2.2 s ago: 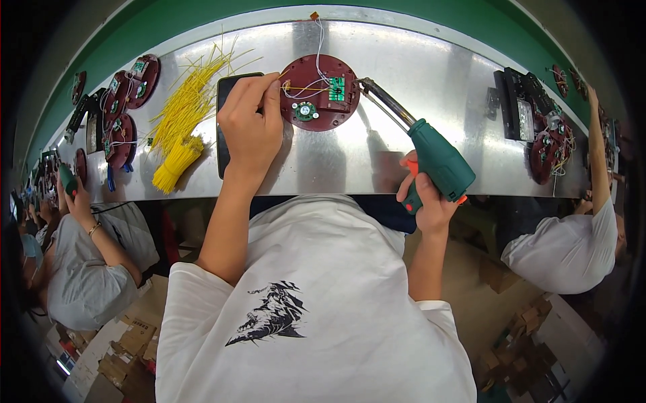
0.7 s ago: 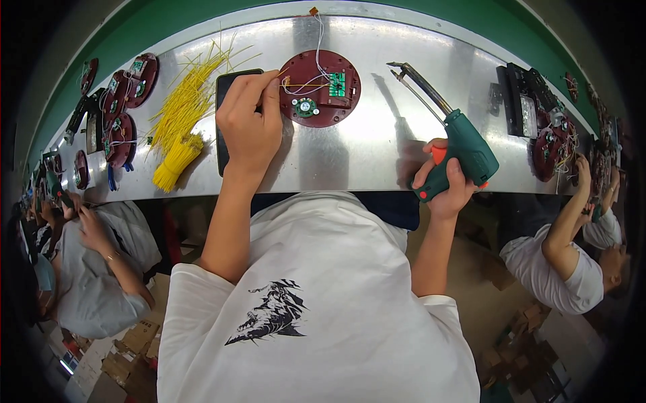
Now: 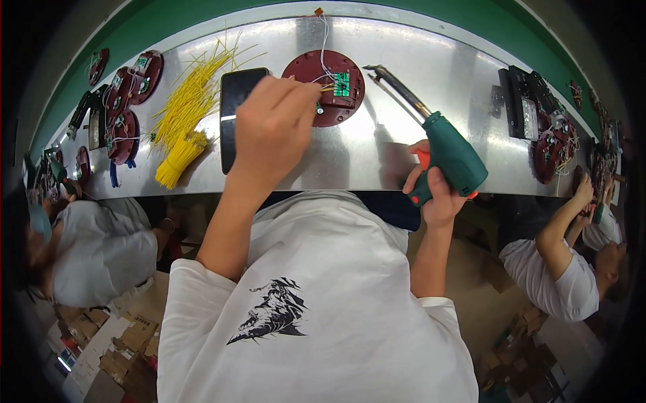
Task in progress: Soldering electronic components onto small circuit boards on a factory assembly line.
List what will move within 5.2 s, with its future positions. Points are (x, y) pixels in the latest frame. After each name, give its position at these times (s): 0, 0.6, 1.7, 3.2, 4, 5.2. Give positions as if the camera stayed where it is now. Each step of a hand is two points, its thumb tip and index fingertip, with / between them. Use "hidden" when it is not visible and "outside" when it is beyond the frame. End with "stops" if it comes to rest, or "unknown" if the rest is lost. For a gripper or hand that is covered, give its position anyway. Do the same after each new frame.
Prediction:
green soldering gun: (447, 146) (417, 149) (458, 145) (495, 161) (478, 152) (448, 169)
round maroon plate with circuit boards: (323, 89) (323, 89) (323, 89) (342, 43) outside outside
round maroon plate with circuit boards: (98, 65) (98, 65) (98, 65) (98, 65) (158, 28) (358, 99)
left hand: (313, 97)/(319, 89) (310, 96)/(315, 87) (311, 95)/(317, 89) (342, 58)/(348, 21) (167, 26)/(159, 14) (346, 105)/(356, 99)
right hand: (434, 168)/(433, 135) (407, 175)/(402, 149) (444, 164)/(438, 135) (483, 170)/(465, 148) (466, 158)/(455, 143) (433, 186)/(434, 154)

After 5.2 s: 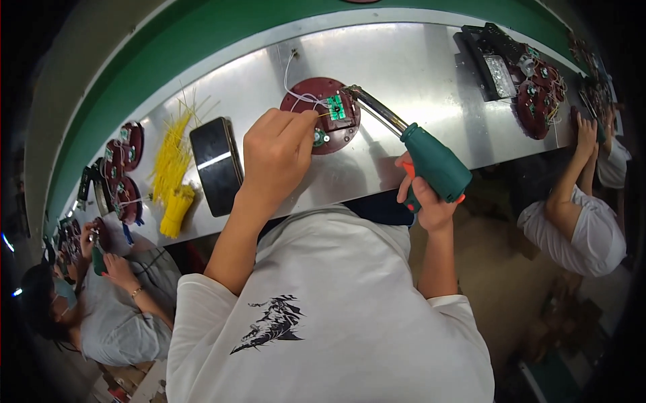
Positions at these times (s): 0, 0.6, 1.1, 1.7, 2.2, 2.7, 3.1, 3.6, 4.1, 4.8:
green soldering gun: (429, 156) (432, 166) (437, 159) (456, 128) (468, 134) (459, 129) (457, 135) (426, 165) (431, 162) (467, 150)
thin yellow wire: (320, 115) (325, 110) (324, 110) (323, 110) (329, 110) (298, 122) (298, 122) hidden hidden hidden
thin yellow wire: hidden hidden hidden hidden hidden hidden (162, 118) (320, 111) (324, 112) (325, 111)
left hand: (309, 124)/(316, 115) (316, 120)/(318, 113) (316, 117)/(317, 114) (315, 117)/(316, 114) (320, 126)/(321, 118) (175, 151)/(179, 141) (171, 123)/(166, 114) (313, 123)/(316, 115) (318, 123)/(319, 118) (320, 122)/(321, 118)
right hand: (417, 178)/(412, 145) (418, 193)/(413, 161) (424, 182)/(414, 157) (451, 146)/(433, 132) (461, 152)/(438, 141) (455, 146)/(434, 137) (450, 153)/(432, 141) (413, 187)/(408, 159) (418, 186)/(411, 162) (455, 166)/(441, 144)

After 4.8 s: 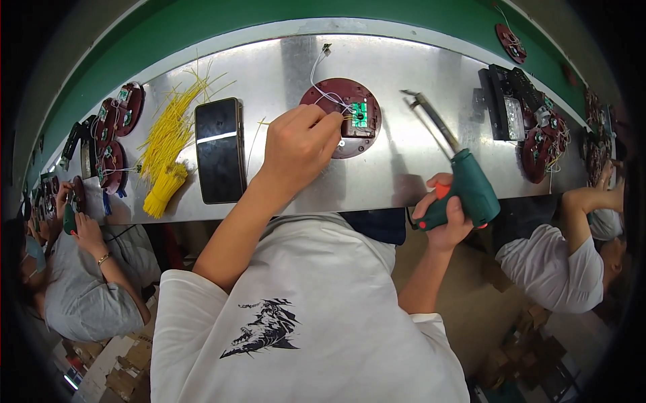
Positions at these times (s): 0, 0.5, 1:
green soldering gun: (470, 183) (482, 161) (465, 160)
thin yellow wire: (342, 117) (343, 117) (314, 125)
left hand: (333, 127)/(337, 123) (335, 127)/(339, 121) (309, 130)/(311, 123)
right hand: (457, 196)/(446, 172) (473, 171)/(457, 157) (459, 167)/(449, 151)

